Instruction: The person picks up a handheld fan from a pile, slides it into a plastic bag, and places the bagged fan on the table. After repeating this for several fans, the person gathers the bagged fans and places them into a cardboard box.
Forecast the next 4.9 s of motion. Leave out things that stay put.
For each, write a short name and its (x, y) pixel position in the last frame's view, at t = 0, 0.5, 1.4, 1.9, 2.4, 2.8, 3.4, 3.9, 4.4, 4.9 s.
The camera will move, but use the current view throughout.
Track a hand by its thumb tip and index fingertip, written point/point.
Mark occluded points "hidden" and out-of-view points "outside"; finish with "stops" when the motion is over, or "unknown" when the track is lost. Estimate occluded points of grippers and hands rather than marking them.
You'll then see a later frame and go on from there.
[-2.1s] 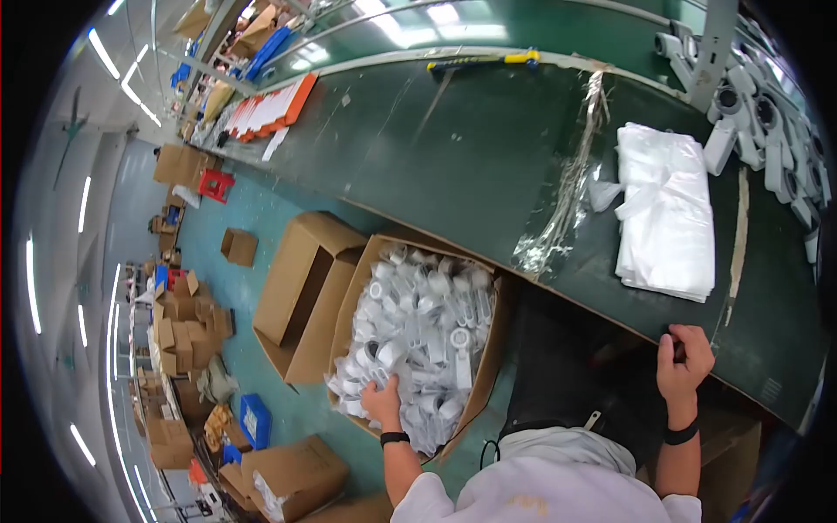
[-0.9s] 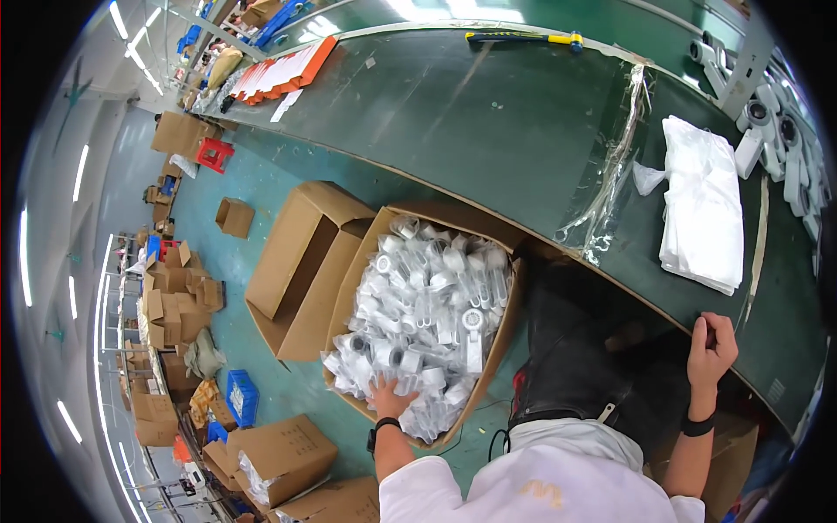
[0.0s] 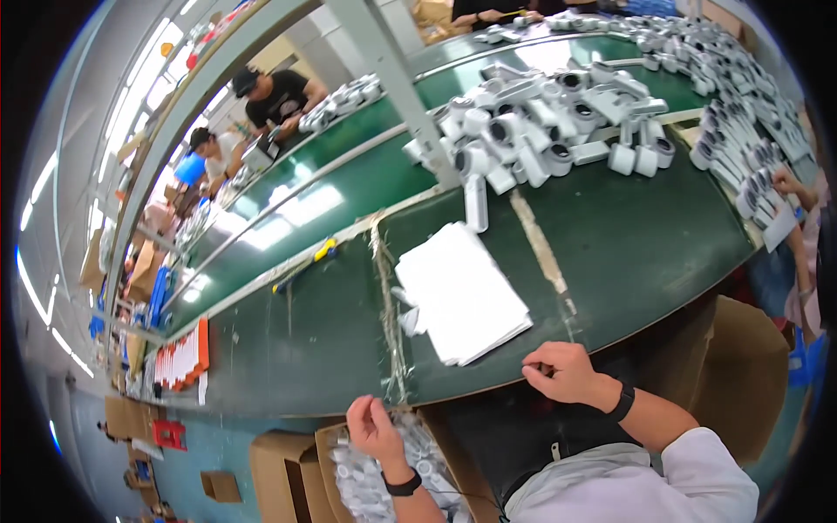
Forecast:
white handheld fan: (473, 187) (473, 187) (572, 268) (571, 289) (570, 292) (568, 292) (568, 295) (566, 294) (569, 294) (535, 293)
clear plastic bag: hidden hidden hidden hidden (460, 293) (461, 295) (461, 297) (460, 297) (469, 305) (491, 324)
left hand: (371, 405)/(368, 400) (392, 362)/(394, 361) (479, 356)/(471, 338) (487, 346)/(482, 336) (479, 338)/(477, 336) (469, 335)/(464, 332) (454, 319)/(446, 312) (443, 315)/(438, 307) (467, 318)/(464, 313) (500, 338)/(500, 331)
right hand: (529, 368)/(530, 363) (487, 221)/(506, 210) (583, 318)/(566, 270) (579, 329)/(569, 293) (579, 330)/(570, 293) (578, 332)/(569, 295) (578, 333)/(568, 297) (578, 333)/(566, 297) (573, 334)/(568, 298) (526, 339)/(539, 300)

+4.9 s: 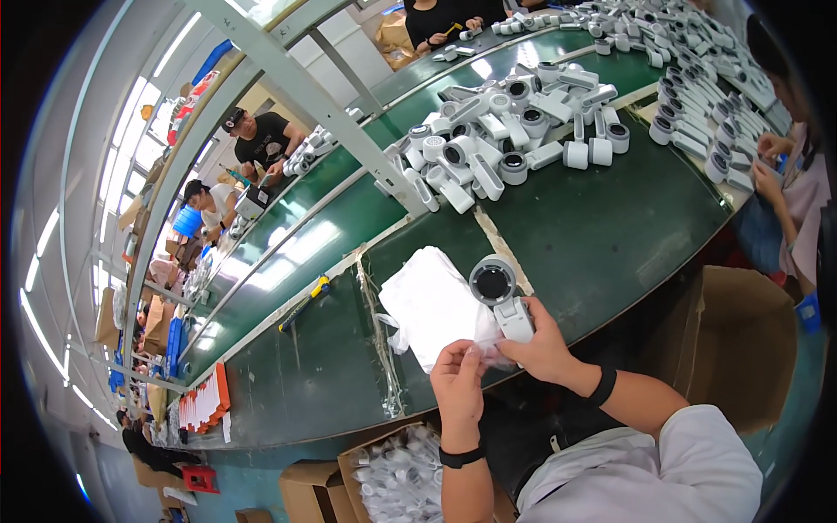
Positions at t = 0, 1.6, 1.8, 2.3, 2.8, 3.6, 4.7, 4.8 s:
white handheld fan: (502, 299) (508, 321) (510, 320) (490, 351) (340, 382) (328, 370) stops
white handheld fan: (472, 165) (472, 165) (472, 165) (472, 165) (472, 165) (472, 165) (540, 290) (539, 302)
clear plastic bag: (464, 333) (503, 318) (509, 322) (489, 347) (342, 380) (327, 368) stops
left hand: (473, 345)/(473, 339) (549, 377)/(552, 368) (500, 378)/(490, 368) (499, 377)/(502, 354) (369, 394)/(354, 385) (373, 374)/(363, 375) (474, 358)/(471, 345) (467, 353)/(465, 345)
right hand: (500, 342)/(508, 305) (531, 335)/(530, 298) (525, 329)/(521, 302) (527, 331)/(521, 318) (527, 336)/(522, 328) (528, 313)/(526, 309) (554, 334)/(540, 302) (550, 347)/(536, 312)

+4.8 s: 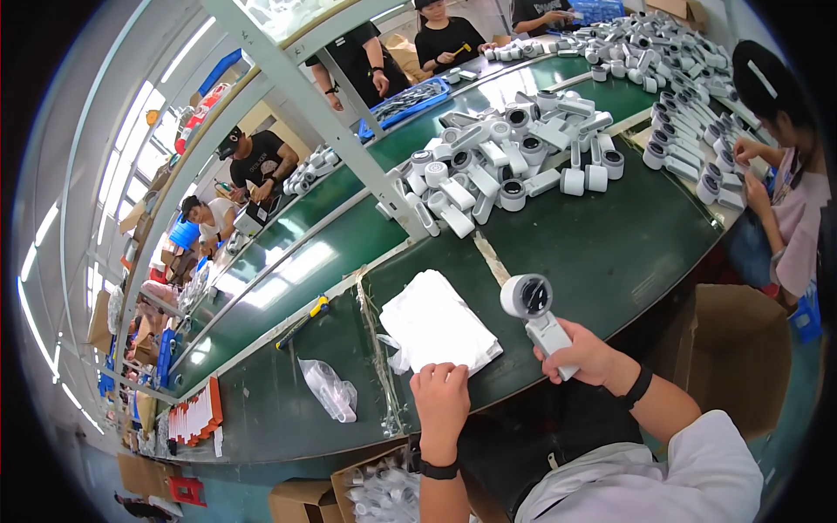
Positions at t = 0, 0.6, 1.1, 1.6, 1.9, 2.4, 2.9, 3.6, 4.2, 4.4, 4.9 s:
white handheld fan: (540, 322) (525, 343) (513, 340) (514, 345) (512, 346) (518, 341) (520, 343) (505, 326) (535, 383) (529, 384) (514, 362)
clear plastic bag: (438, 327) (436, 330) (438, 328) (435, 329) (435, 332) (438, 337) (448, 348) (476, 354) (480, 346) (484, 340) (482, 347)
left hand: (465, 374)/(464, 366) (438, 353)/(431, 352) (475, 361)/(459, 356) (466, 371)/(461, 364) (455, 367)/(449, 361) (433, 360)/(427, 358) (413, 353)/(407, 347) (468, 362)/(464, 354) (462, 345)/(464, 344) (472, 346)/(474, 344) (484, 362)/(480, 358)
right hand: (548, 366)/(533, 334) (528, 378)/(522, 354) (513, 379)/(511, 355) (520, 374)/(517, 355) (518, 374)/(516, 357) (521, 371)/(519, 354) (523, 375)/(520, 354) (501, 362)/(507, 336) (558, 399)/(536, 355) (552, 393)/(533, 337) (530, 374)/(516, 349)

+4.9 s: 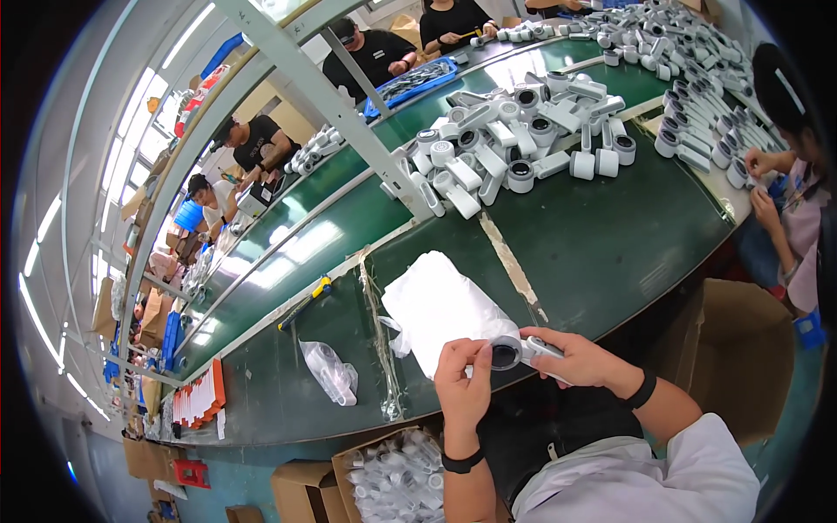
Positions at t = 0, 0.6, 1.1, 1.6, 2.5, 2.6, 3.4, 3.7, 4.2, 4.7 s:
white handheld fan: (518, 349) (530, 318) (494, 352) (349, 407) (321, 381) stops
white handheld fan: (536, 171) (536, 171) (536, 171) (536, 171) (536, 171) (536, 171) (538, 182) (521, 177) (566, 306) (494, 300)
clear plastic bag: (487, 332) (527, 318) (494, 348) (355, 405) (317, 379) stops
left hand: (488, 348)/(483, 343) (548, 385)/(548, 379) (518, 373)/(509, 349) (371, 425)/(370, 414) (349, 394)/(348, 397) (380, 381)/(382, 382) (392, 380)/(398, 384) (392, 378)/(397, 379) (476, 371)/(472, 360) (469, 346)/(459, 343)
right hand: (534, 362)/(521, 335) (537, 336)/(536, 303) (515, 359)/(519, 341) (518, 364)/(514, 359) (552, 281)/(553, 271) (566, 233)/(571, 222) (557, 187)/(542, 164) (542, 196)/(539, 169) (559, 338)/(560, 326) (476, 345)/(483, 322)

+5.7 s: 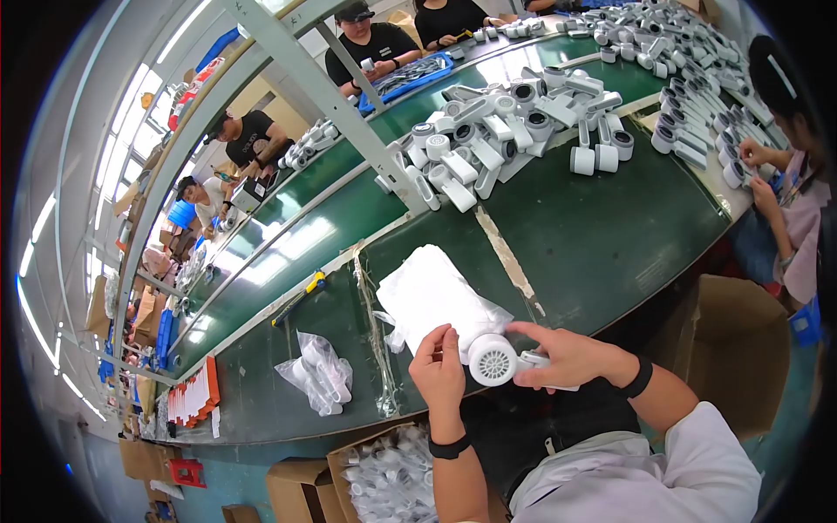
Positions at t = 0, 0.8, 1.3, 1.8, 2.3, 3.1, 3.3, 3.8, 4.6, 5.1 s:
white handheld fan: (513, 362) (491, 337) (497, 329) (390, 378) (295, 406) (301, 391) stops
white handheld fan: (583, 149) (583, 149) (583, 149) (583, 149) (583, 149) (583, 149) (583, 149) (540, 202) (520, 223) (489, 191)
clear plastic bag: (464, 318) (461, 327) (497, 327) (400, 372) (289, 405) (298, 390) stops
clear plastic bag: hidden hidden hidden hidden (463, 337) (463, 337) (463, 337) (463, 337) (458, 326) (439, 320)
left hand: (451, 330)/(447, 325) (488, 361)/(485, 356) (484, 372)/(466, 349) (420, 403)/(413, 385) (309, 416)/(309, 422) (392, 372)/(396, 372) (396, 374)/(399, 376) (397, 377)/(400, 378) (470, 368)/(472, 357) (446, 358)/(442, 356)
right hand: (522, 382)/(512, 334) (497, 351)/(496, 309) (496, 335)/(499, 297) (495, 359)/(492, 351) (521, 327)/(521, 325) (584, 193)/(586, 176) (590, 158)/(582, 139) (551, 206)/(544, 194) (536, 223)/(519, 218) (505, 218)/(506, 203)

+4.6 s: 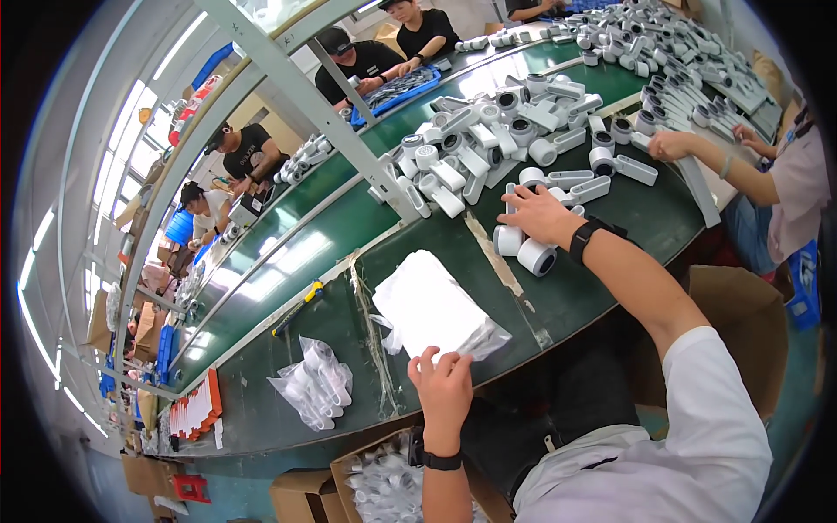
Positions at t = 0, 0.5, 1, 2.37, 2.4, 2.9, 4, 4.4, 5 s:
white handheld fan: (509, 226) (475, 195) (490, 307) (500, 341) (500, 341) (490, 337) (293, 410) (298, 396) (298, 396)
white handheld fan: hidden hidden (586, 293) (586, 293) (586, 293) (586, 293) (586, 293) (587, 298) (571, 301)
clear plastic bag: (452, 327) (433, 321) (457, 324) (465, 327) (470, 328) (490, 338) (290, 408) (295, 394) (295, 394)
left hand: (466, 366)/(467, 355) (442, 356)/(438, 355) (485, 350)/(472, 346) (491, 361)/(485, 359) (498, 363)/(494, 360) (477, 376)/(467, 355) (310, 423)/(302, 424) (368, 388)/(352, 376) (455, 343)/(452, 340)
right hand: (524, 226)/(508, 222) (492, 221)/(492, 207) (486, 347)/(494, 309) (508, 367)/(496, 320) (506, 366)/(496, 321) (493, 354)/(494, 321) (521, 387)/(515, 373) (613, 297)/(593, 282) (578, 325)/(567, 297)

